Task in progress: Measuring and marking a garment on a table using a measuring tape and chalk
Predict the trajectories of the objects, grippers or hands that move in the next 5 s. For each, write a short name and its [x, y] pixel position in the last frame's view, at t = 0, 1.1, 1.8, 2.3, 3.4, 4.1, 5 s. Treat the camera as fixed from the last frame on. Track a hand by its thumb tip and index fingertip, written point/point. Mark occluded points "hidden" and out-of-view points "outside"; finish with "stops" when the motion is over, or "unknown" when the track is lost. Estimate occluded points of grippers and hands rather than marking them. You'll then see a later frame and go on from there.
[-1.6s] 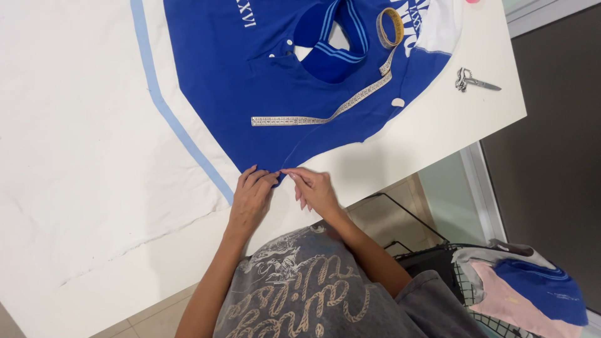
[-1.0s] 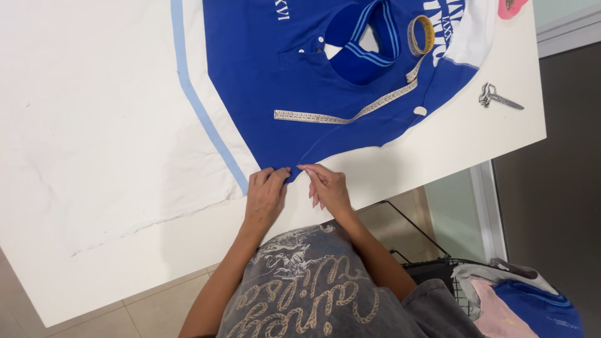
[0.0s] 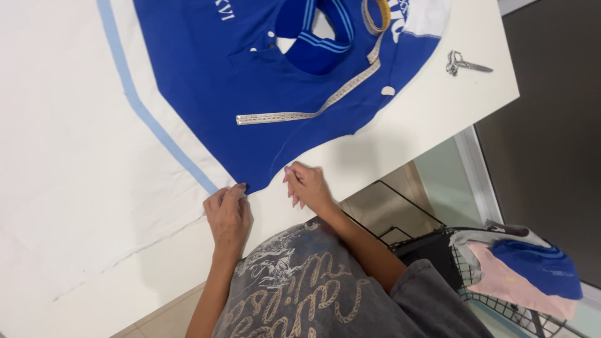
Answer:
white tailor's chalk: [388, 91] [388, 91] [388, 91] [388, 91] [387, 93] [279, 165] [279, 159]
left hand: [239, 195]/[245, 189] [239, 196]/[245, 189] [243, 194]/[253, 187] [243, 195]/[254, 187] [260, 190]/[267, 182] [260, 189]/[268, 180] [260, 190]/[272, 179]
right hand: [287, 171]/[285, 182] [287, 175]/[288, 186] [287, 175]/[287, 186] [289, 174]/[288, 184] [383, 96]/[392, 87] [278, 168]/[282, 161] [282, 162]/[284, 156]

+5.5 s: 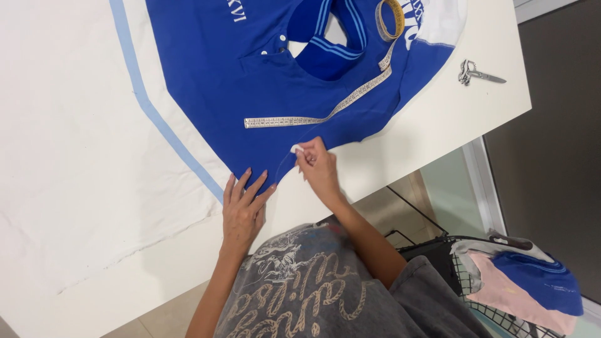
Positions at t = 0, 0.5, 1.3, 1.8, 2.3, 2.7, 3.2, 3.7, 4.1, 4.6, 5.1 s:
blue and white polo shirt: [239, 77] [239, 77] [239, 77] [239, 77] [239, 77] [240, 74] [260, 73] [262, 72] [260, 74] [242, 73] [282, 60]
white tailor's chalk: [296, 149] [289, 159] [294, 152] [304, 140] [357, 120] hidden hidden hidden hidden hidden hidden
left hand: [264, 195]/[277, 186] [264, 196]/[277, 186] [264, 196]/[277, 187] [264, 196]/[277, 187] [268, 199]/[275, 187] [224, 149]/[206, 123] [216, 145]/[200, 122] [218, 142]/[201, 121] [232, 96]/[209, 72] [231, 89]/[204, 67] [223, 90]/[194, 65]
right hand: [297, 154]/[299, 150] [291, 162]/[294, 156] [294, 158]/[297, 152] [304, 144]/[307, 140] [360, 122]/[361, 116] [426, 51]/[426, 47] [476, 53]/[479, 52] [447, 95]/[449, 93] [453, 3]/[461, 4] [361, 37]/[346, 31] outside

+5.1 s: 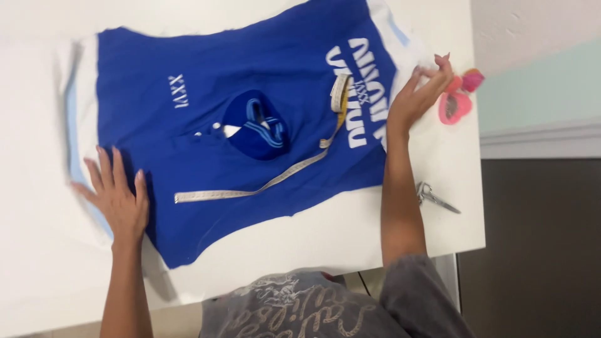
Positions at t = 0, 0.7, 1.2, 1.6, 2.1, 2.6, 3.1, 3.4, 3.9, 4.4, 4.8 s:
blue and white polo shirt: [178, 155] [164, 167] stops
measuring tape: [299, 166] [302, 171] [317, 189] [296, 193] stops
metal scissors: [435, 198] [435, 198] [435, 198] [435, 198] [435, 198] [387, 240] [390, 241] [395, 236] stops
left hand: [138, 171]/[114, 148] [42, 177]/[14, 158] [106, 215]/[77, 194] [89, 260]/[60, 247] [171, 249]/[162, 225] [167, 259]/[168, 239] [161, 297]/[171, 287] [167, 295]/[176, 282] [179, 273]/[186, 256] [175, 277]/[188, 264] [175, 274]/[187, 261]
right hand: [413, 74]/[436, 73] [341, 102]/[342, 89] [349, 118]/[356, 111] [342, 188]/[344, 188] [333, 234]/[338, 232] [365, 238]/[374, 232] [381, 246]/[392, 243] [391, 246]/[397, 244] [391, 243]/[397, 246] stops

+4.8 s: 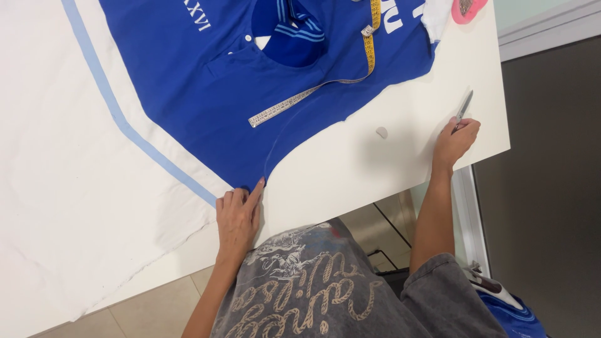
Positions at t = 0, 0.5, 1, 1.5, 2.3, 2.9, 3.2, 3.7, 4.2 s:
measuring tape: [353, 82] [355, 82] [325, 86] [329, 94] [334, 98] [333, 100] [333, 100] [333, 100] [352, 99]
metal scissors: [461, 113] [450, 127] stops
left hand: [256, 197]/[264, 182] [259, 127]/[249, 119] [257, 176]/[250, 176] [252, 179]/[247, 182] [138, 219]/[128, 212] [120, 239]/[93, 227] [120, 240]/[94, 226] [120, 240]/[94, 227] [178, 213]/[156, 198]
right hand: [456, 119]/[463, 121] [419, 105]/[438, 96] [267, 173]/[265, 169] [265, 171]/[265, 163] [266, 148]/[268, 144] [268, 148]/[269, 145] [267, 148]/[269, 145] [267, 149]/[268, 145] [319, 152]/[319, 149]

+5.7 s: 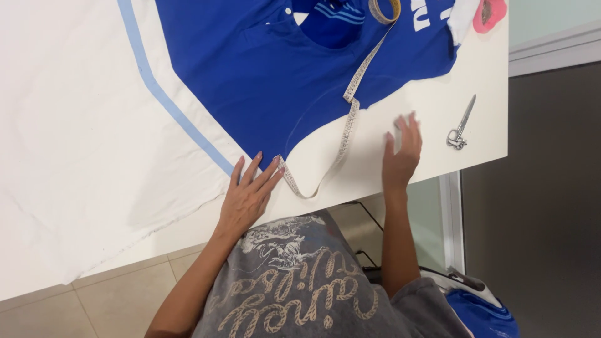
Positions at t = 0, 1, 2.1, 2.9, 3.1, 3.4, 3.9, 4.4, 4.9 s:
white tailor's chalk: hidden [401, 123] [288, 145] [278, 155] [285, 150] [286, 155] [283, 156] [302, 143] [327, 143]
right hand: [387, 135]/[398, 120] [403, 126]/[402, 119] [292, 149]/[287, 142] [281, 151]/[278, 152] [288, 149]/[288, 151] [292, 153]/[289, 155] [285, 155]/[286, 157] [304, 145]/[302, 145] [331, 146]/[329, 139]

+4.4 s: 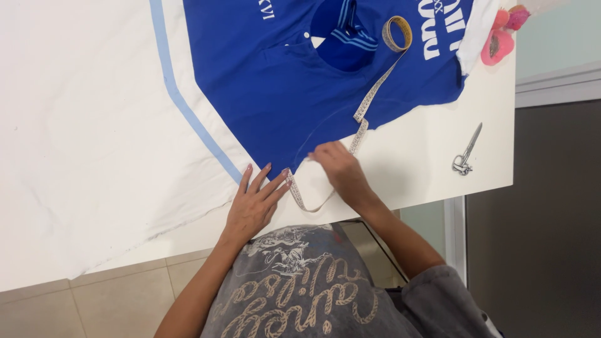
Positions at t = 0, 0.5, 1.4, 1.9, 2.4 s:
measuring tape: [362, 122] [362, 120] [359, 111] [458, 144] [442, 131]
white tailor's chalk: [311, 157] [335, 159] [409, 156] stops
left hand: [277, 194]/[292, 181] [279, 203]/[295, 191] [348, 199]/[350, 198] [402, 180]/[414, 170] [333, 176]/[341, 167]
right hand: [312, 159]/[311, 159] [338, 162]/[337, 154] [359, 116]/[365, 102] [555, 123]/[566, 123] [465, 161]/[484, 155]

